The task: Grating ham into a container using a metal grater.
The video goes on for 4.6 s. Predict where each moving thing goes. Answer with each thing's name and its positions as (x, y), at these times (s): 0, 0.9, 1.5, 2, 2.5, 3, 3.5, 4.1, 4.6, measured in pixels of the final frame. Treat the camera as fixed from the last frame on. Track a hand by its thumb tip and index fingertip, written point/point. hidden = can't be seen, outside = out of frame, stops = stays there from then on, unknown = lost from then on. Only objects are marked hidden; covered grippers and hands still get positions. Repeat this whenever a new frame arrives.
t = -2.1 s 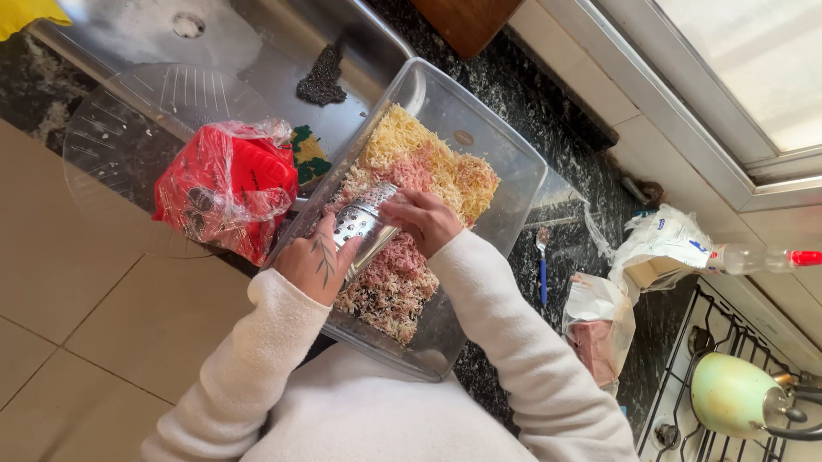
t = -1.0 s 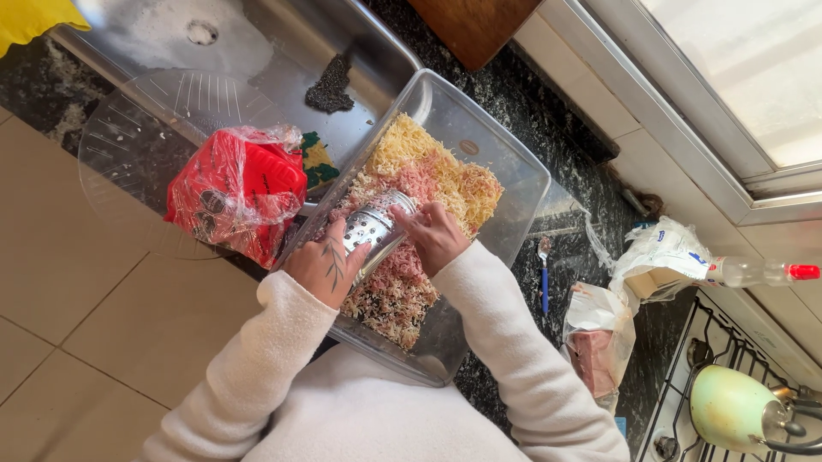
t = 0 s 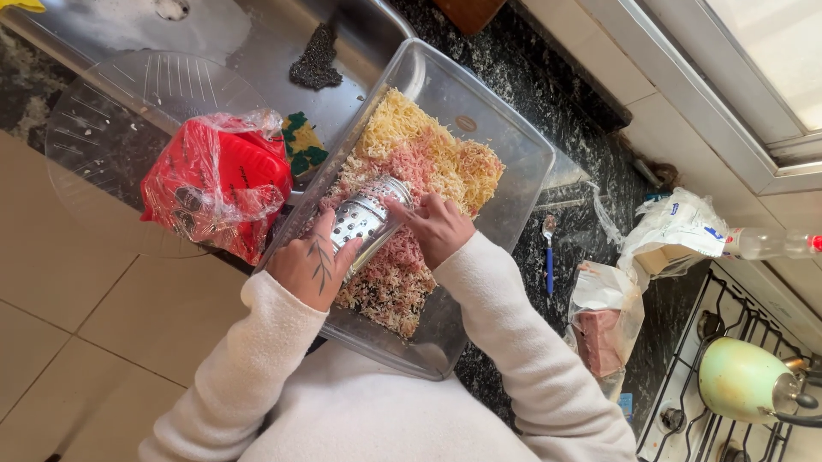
left hand: (355, 242)/(330, 215) (355, 244)/(330, 215) (358, 246)/(331, 215) (355, 242)/(329, 212) (350, 234)/(316, 202) (350, 235)/(323, 206) (350, 236)/(322, 206) (348, 238)/(321, 205) (358, 249)/(331, 210)
right hand: (423, 228)/(384, 202) (412, 231)/(381, 199) (420, 224)/(378, 196) (422, 223)/(386, 188) (420, 235)/(383, 203) (417, 235)/(391, 193) (409, 245)/(381, 202) (416, 230)/(392, 189) (418, 240)/(382, 198)

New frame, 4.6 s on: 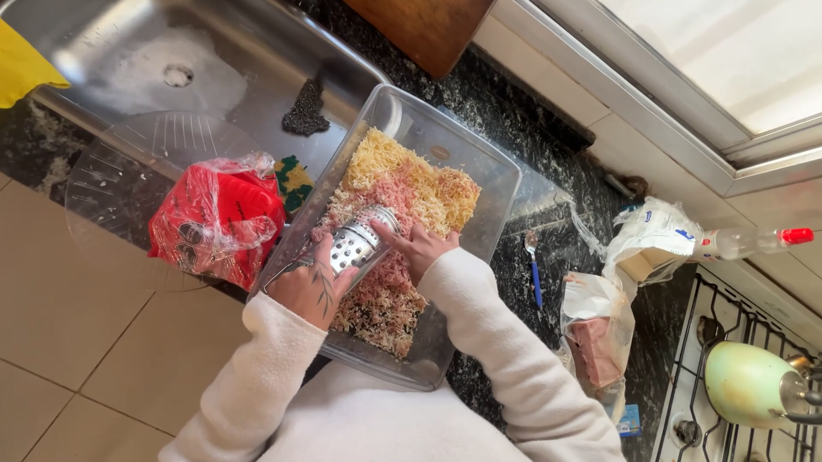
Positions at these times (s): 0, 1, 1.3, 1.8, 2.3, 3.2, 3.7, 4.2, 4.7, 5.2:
right hand: (409, 261)/(372, 223) (424, 256)/(381, 208) (406, 246)/(362, 214) (419, 249)/(380, 208) (413, 229)/(404, 201) (424, 225)/(419, 202) (410, 255)/(411, 210) (407, 258)/(403, 209) (404, 259)/(406, 204) (403, 258)/(392, 206)

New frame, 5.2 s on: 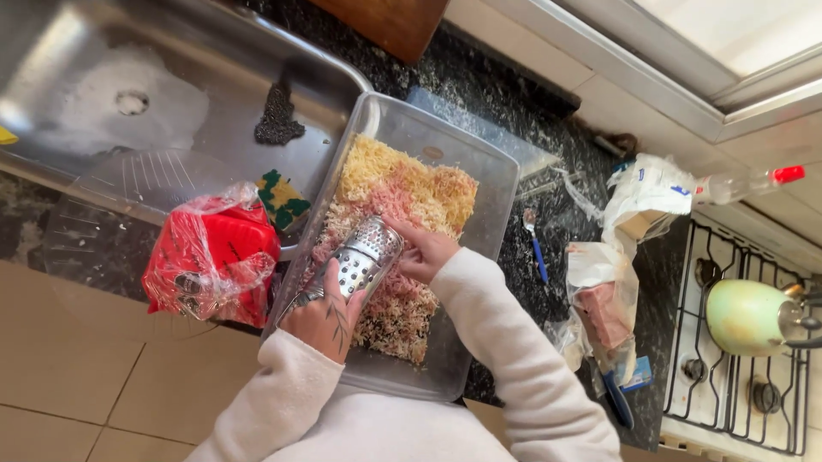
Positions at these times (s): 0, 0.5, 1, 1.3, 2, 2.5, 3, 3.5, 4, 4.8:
right hand: (404, 268)/(385, 217) (400, 268)/(371, 212) (417, 269)/(379, 222) (434, 273)/(390, 234) (406, 247)/(376, 219) (432, 253)/(413, 223) (409, 265)/(385, 216) (405, 269)/(391, 214) (395, 249)/(394, 230) (383, 234)/(380, 219)

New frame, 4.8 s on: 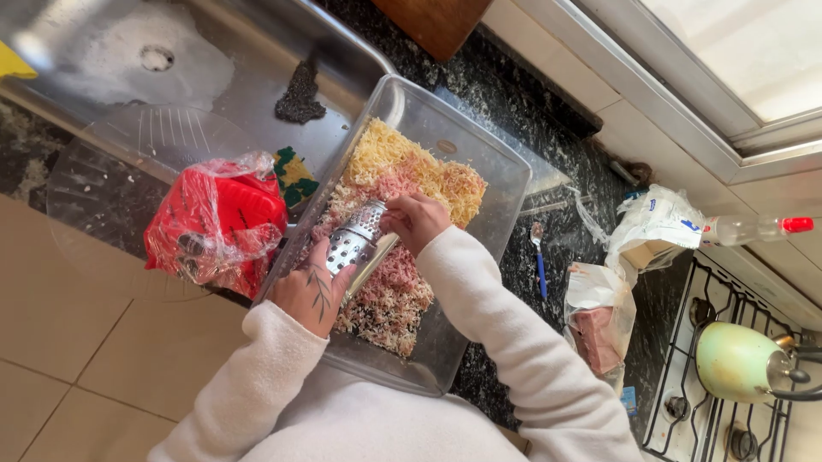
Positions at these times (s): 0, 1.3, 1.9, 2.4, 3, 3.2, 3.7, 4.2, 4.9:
cylindrical metal grater: (353, 245) (359, 246) (361, 246) (355, 252) (355, 238) (368, 236) (377, 227) (374, 241) (364, 236)
blue-handled spoon: (539, 261) (539, 261) (539, 261) (539, 261) (539, 261) (539, 261) (539, 261) (536, 249) (463, 274)
small piece of ham: (388, 216) (392, 220) (396, 212) (378, 222) (470, 206) (540, 238) (501, 271) (503, 277) (503, 277)
left hand: (349, 269)/(324, 243) (352, 272)/(329, 241) (357, 278)/(332, 240) (359, 282)/(334, 240) (356, 282)/(342, 232) (359, 286)/(354, 231) (371, 269)/(392, 241) (349, 249)/(334, 213) (331, 201)/(320, 198)
right hand: (389, 222)/(389, 207) (385, 238)/(383, 223) (391, 215)/(393, 204) (376, 232)/(373, 217) (465, 221)/(472, 199) (529, 251)/(543, 242) (511, 262)/(519, 256) (532, 262)/(543, 261) (451, 283)/(445, 266)

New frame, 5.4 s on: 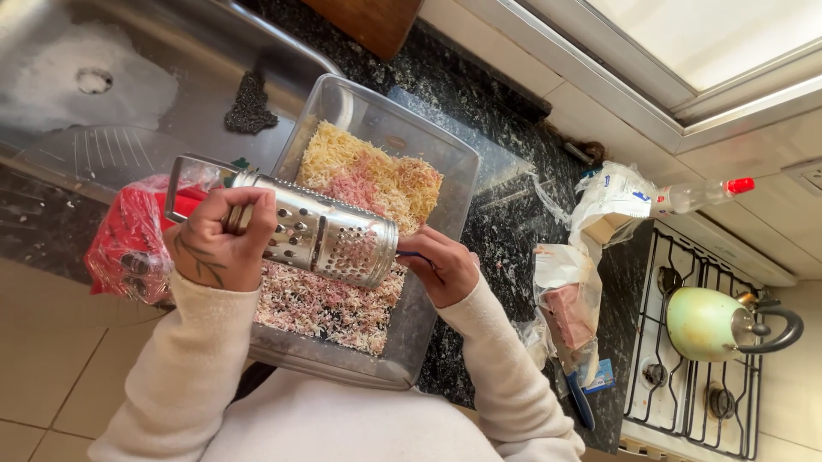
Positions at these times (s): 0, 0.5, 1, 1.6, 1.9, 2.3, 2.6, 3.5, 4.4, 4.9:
cylindrical metal grater: (308, 232) (306, 235) (305, 234) (304, 237) (305, 237) (308, 240) (309, 236) (299, 221) (308, 208) (311, 201)
blue-handled spoon: (406, 254) (389, 255) (396, 256) (388, 265) (387, 267) hidden hidden (402, 245) (394, 241) (402, 244)
left hand: (271, 197)/(263, 197) (267, 195)/(260, 195) (263, 200)/(255, 199) (266, 200)/(257, 201) (265, 201)/(256, 201) (270, 203)/(262, 203) (274, 192)/(267, 195) (270, 180)/(261, 183) (303, 179)/(293, 169) (303, 181)/(292, 166)
right hand: (405, 262)/(395, 248) (404, 266)/(392, 263) (399, 264)/(396, 251) (392, 273)/(387, 261) (393, 271)/(384, 258) (396, 279)/(383, 274) (385, 277)/(385, 266) (426, 261)/(412, 243) (401, 247)/(379, 235) (421, 253)/(406, 241)

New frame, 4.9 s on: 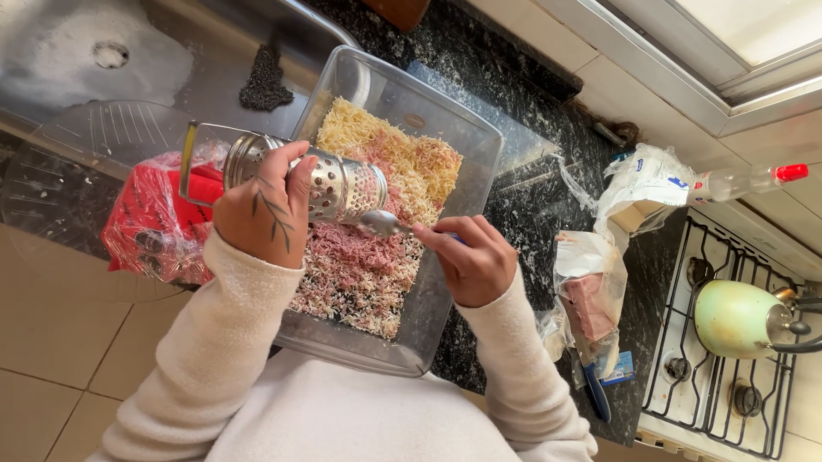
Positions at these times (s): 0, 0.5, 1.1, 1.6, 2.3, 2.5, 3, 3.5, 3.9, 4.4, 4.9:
cylindrical metal grater: (319, 182) (315, 184) (314, 202) (308, 195) stops
blue-handled spoon: (411, 230) (413, 233) (411, 227) (434, 219) (404, 220) (384, 233) (385, 221) (383, 233) (379, 232) (386, 227) (392, 224)
left hand: (311, 161)/(299, 144) (295, 158)/(288, 150) (272, 148)/(268, 146) (275, 149)/(263, 133) (284, 153)/(272, 137) (287, 155)/(273, 137) stops
right hand: (432, 239)/(417, 227) (432, 240)/(420, 234) (413, 237)/(401, 218) (465, 241)/(439, 214) (436, 233)/(405, 218) (419, 242)/(390, 230) (424, 242)/(389, 219) (422, 250)/(390, 229) (416, 249)/(384, 228) (425, 246)/(391, 222) (426, 242)/(396, 220)

